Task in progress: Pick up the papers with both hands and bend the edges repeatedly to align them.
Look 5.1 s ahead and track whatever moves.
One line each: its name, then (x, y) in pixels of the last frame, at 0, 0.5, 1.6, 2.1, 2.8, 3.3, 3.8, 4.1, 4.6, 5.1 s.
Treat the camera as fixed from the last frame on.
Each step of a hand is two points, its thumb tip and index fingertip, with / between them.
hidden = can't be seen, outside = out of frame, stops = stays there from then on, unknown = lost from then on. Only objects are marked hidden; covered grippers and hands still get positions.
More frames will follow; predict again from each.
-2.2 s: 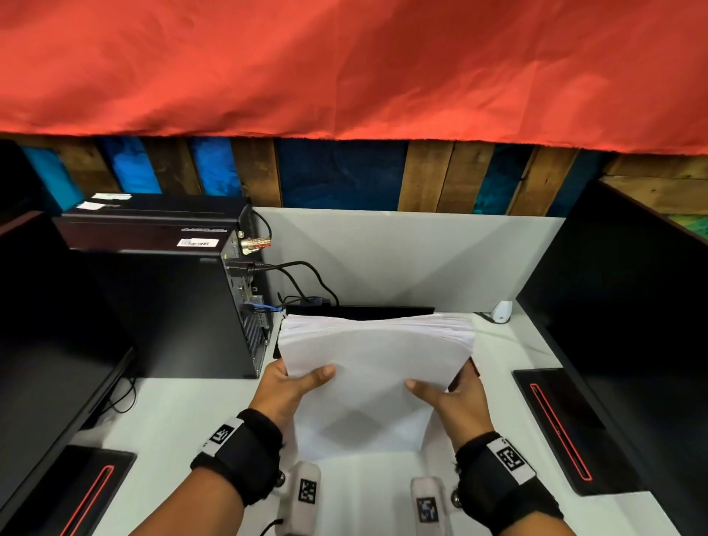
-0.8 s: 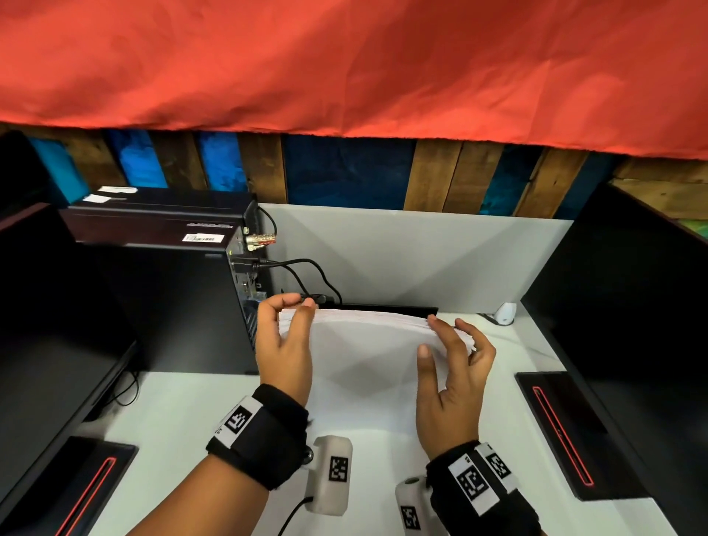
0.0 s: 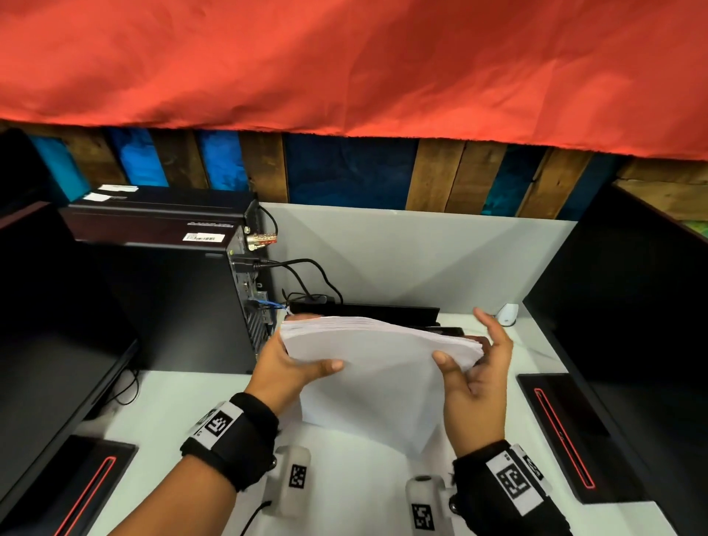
stack of white papers: (377, 381) (382, 354) (374, 390) (398, 399) (375, 379) (362, 400) (360, 397) (360, 406) stops
left hand: (341, 367)/(324, 323) (347, 332)/(339, 317) (338, 358)/(330, 337) (332, 357)/(353, 342) (298, 369)/(294, 356) (300, 404)/(292, 382) (304, 400)/(290, 370) (275, 367)/(275, 364) (283, 372)/(274, 358) (297, 415)/(290, 383)
right hand: (436, 352)/(471, 314) (411, 352)/(428, 336) (410, 406)/(420, 403) (435, 365)/(422, 354) (431, 398)/(448, 389) (429, 416)/(439, 403) (446, 404)/(475, 366) (443, 406)/(451, 381) (465, 409)/(457, 382) (462, 403)/(459, 385)

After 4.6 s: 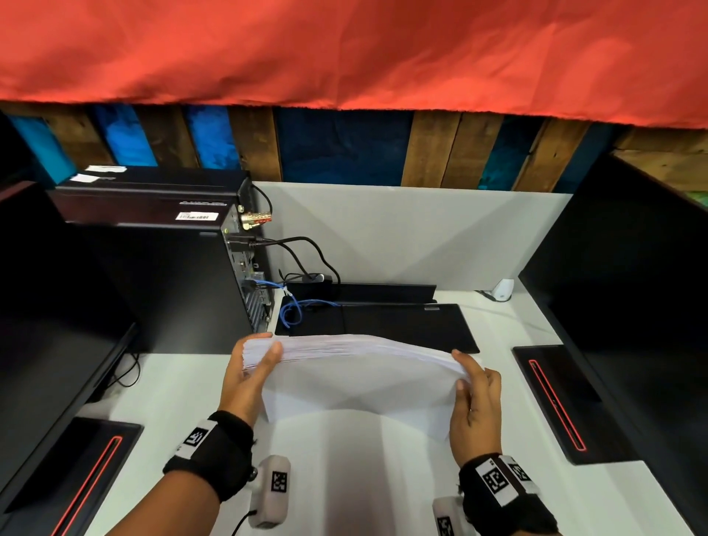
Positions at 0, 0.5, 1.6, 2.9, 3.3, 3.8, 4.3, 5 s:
stack of white papers: (358, 377) (360, 382) (365, 392) (359, 368) (360, 374) (361, 390) (363, 376) (361, 376)
left hand: (284, 347)/(274, 335) (299, 390)/(290, 360) (298, 394)/(293, 373) (296, 363)/(280, 343) (298, 387)/(290, 363) (299, 405)/(299, 376) (299, 384)/(294, 361) (291, 379)/(291, 359)
right hand: (462, 379)/(454, 352) (460, 373)/(456, 355) (436, 385)/(463, 352) (442, 368)/(468, 343) (433, 373)/(437, 343) (434, 386)/(450, 356) (437, 381)/(444, 367) (430, 384)/(437, 371)

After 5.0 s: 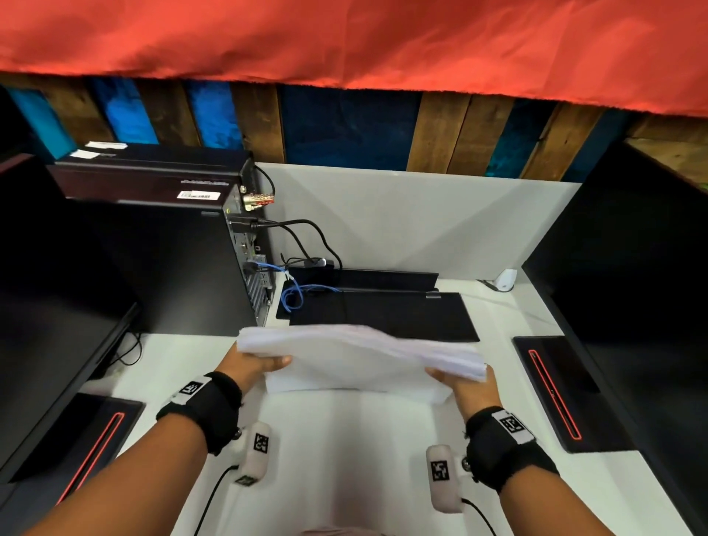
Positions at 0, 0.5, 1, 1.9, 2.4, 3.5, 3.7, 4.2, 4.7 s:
stack of white papers: (361, 360) (360, 349) (362, 368) (356, 363) (362, 367) (354, 375) (356, 375) (358, 372) (349, 326)
left hand: (290, 361)/(291, 342) (294, 362)/(291, 330) (294, 365)/(292, 342) (290, 383)/(284, 366) (295, 363)/(289, 340) (299, 381)/(296, 357) (297, 380)/(296, 358) (288, 368)/(285, 350) (285, 333)/(280, 318)
right hand: (429, 370)/(437, 357) (433, 365)/(444, 349) (433, 371)/(441, 353) (421, 388)/(432, 378) (445, 361)/(463, 326) (430, 375)/(454, 333) (432, 376)/(484, 326) (433, 375)/(442, 363) (429, 349)/(433, 339)

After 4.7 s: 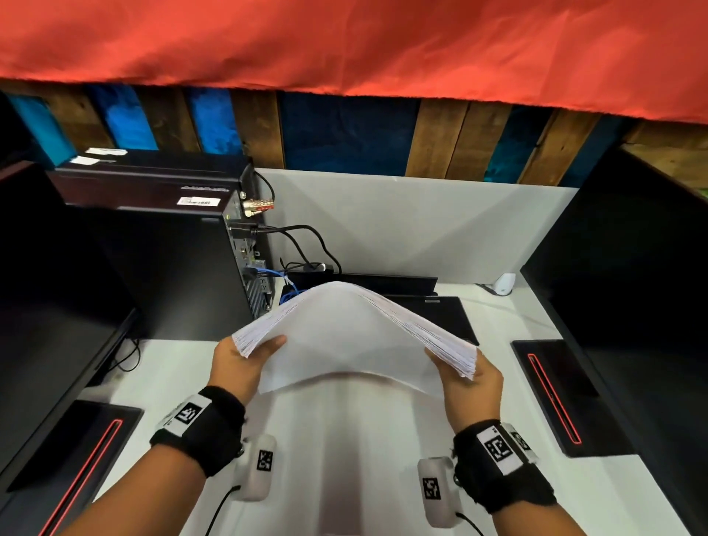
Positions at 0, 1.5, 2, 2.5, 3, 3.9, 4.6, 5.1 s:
stack of white papers: (350, 332) (351, 368) (357, 366) (360, 373) (358, 373) (358, 337) (351, 372) (362, 365)
left hand: (285, 338)/(280, 324) (289, 367)/(279, 343) (293, 374)/(287, 348) (296, 372)/(288, 349) (291, 377)/(286, 350) (293, 345)/(285, 326) (283, 400)/(277, 386) (291, 364)/(285, 349)
right hand: (429, 354)/(434, 345) (421, 373)/(437, 351) (420, 378)/(438, 354) (423, 384)/(438, 366) (427, 384)/(430, 363) (432, 364)/(437, 352) (439, 380)/(447, 356) (378, 341)/(381, 341)

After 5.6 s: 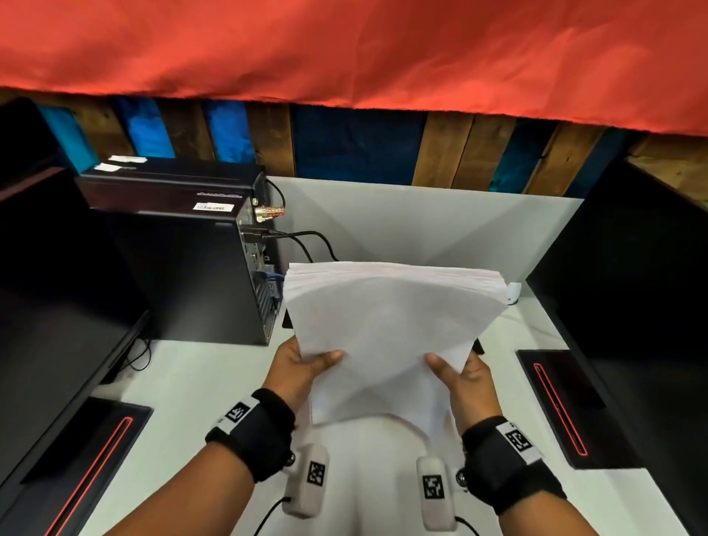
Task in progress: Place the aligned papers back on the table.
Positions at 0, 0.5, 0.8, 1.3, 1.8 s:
stack of white papers: (386, 343) (379, 351) (405, 352) (478, 442) (481, 459)
left hand: (339, 356)/(337, 335) (326, 384)/(325, 362) (360, 382)/(356, 353) (438, 439)/(423, 446) (439, 460)/(431, 468)
right hand: (428, 356)/(430, 338) (424, 379)/(432, 355) (465, 372)/(471, 349) (541, 448)/(540, 437) (540, 458)/(547, 446)

